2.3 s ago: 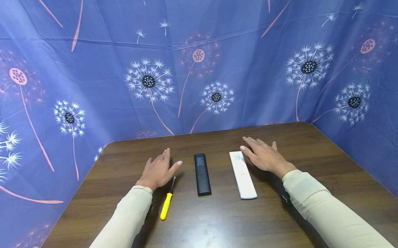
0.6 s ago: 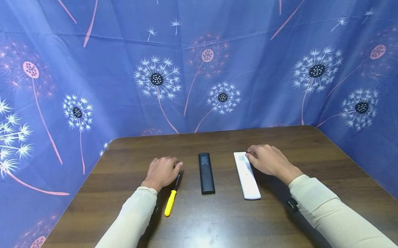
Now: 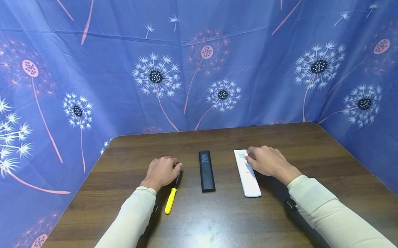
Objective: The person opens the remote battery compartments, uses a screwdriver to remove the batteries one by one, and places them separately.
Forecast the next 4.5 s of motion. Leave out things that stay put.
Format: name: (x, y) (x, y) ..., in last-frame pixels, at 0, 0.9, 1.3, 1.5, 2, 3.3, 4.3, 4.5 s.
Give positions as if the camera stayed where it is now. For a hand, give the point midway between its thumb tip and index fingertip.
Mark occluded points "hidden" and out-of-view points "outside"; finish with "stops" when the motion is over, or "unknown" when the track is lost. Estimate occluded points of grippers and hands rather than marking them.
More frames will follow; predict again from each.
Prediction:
left hand: (182, 165) (186, 167) (189, 168) (190, 168) (194, 170) (208, 173) (210, 177) (211, 177)
right hand: (252, 156) (252, 160) (251, 162) (251, 163) (252, 163) (254, 167) (250, 169) (250, 169)

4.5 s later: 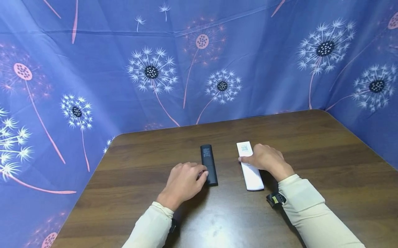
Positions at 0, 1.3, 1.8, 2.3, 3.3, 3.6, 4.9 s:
white remote control: (249, 166) (246, 164) (245, 162) (244, 157) (245, 154) (247, 153) (245, 158)
white battery cover: (252, 178) (253, 177) (252, 175) (244, 171) (242, 169) (245, 168) (244, 174)
left hand: (211, 173) (222, 175) (222, 174) (224, 173) (234, 173) (234, 172) (246, 166)
right hand: (252, 163) (246, 162) (244, 160) (244, 153) (245, 146) (246, 145) (241, 150)

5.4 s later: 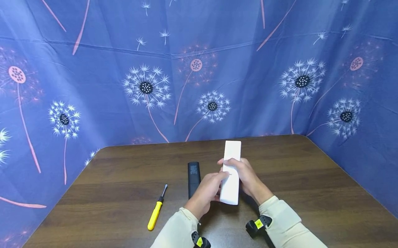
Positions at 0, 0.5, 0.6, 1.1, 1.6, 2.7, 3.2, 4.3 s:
left hand: (232, 178) (233, 175) (233, 174) (236, 176) (240, 176) (239, 175) stops
right hand: (225, 164) (227, 159) (227, 158) (229, 157) (231, 157) (229, 156) stops

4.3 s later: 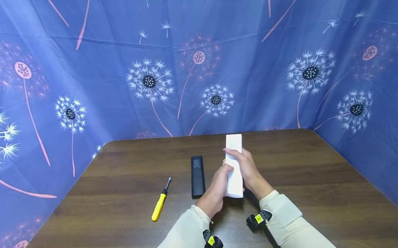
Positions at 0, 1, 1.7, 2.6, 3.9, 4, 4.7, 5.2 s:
white battery cover: (234, 183) (237, 181) (236, 183) (235, 183) (234, 186) (234, 186) (232, 193) (233, 200)
left hand: (239, 170) (233, 165) (238, 172) (237, 171) (239, 175) (238, 176) (240, 186) (242, 194)

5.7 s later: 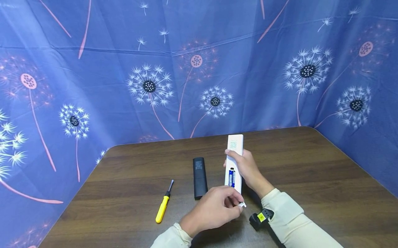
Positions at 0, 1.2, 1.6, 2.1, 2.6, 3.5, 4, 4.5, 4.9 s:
white battery cover: (241, 205) (241, 218) (238, 223) (235, 222) stops
left hand: (247, 208) (243, 223) (241, 220) (242, 216) (235, 207) (222, 207) (204, 198) (197, 199) (187, 197)

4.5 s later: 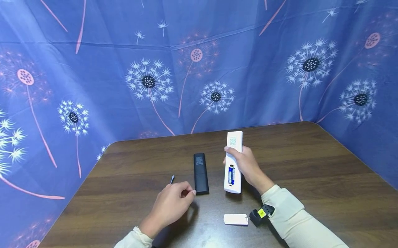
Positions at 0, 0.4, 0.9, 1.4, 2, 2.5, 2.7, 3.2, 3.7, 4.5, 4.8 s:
yellow-handled screwdriver: (172, 181) (172, 181) (172, 181) (172, 181) (172, 197) (173, 195) (172, 195) (173, 197) (173, 197) (177, 198) (178, 200)
left hand: (198, 196) (188, 195) (179, 197) (172, 196) (172, 197) (173, 196) (173, 197) (171, 202) stops

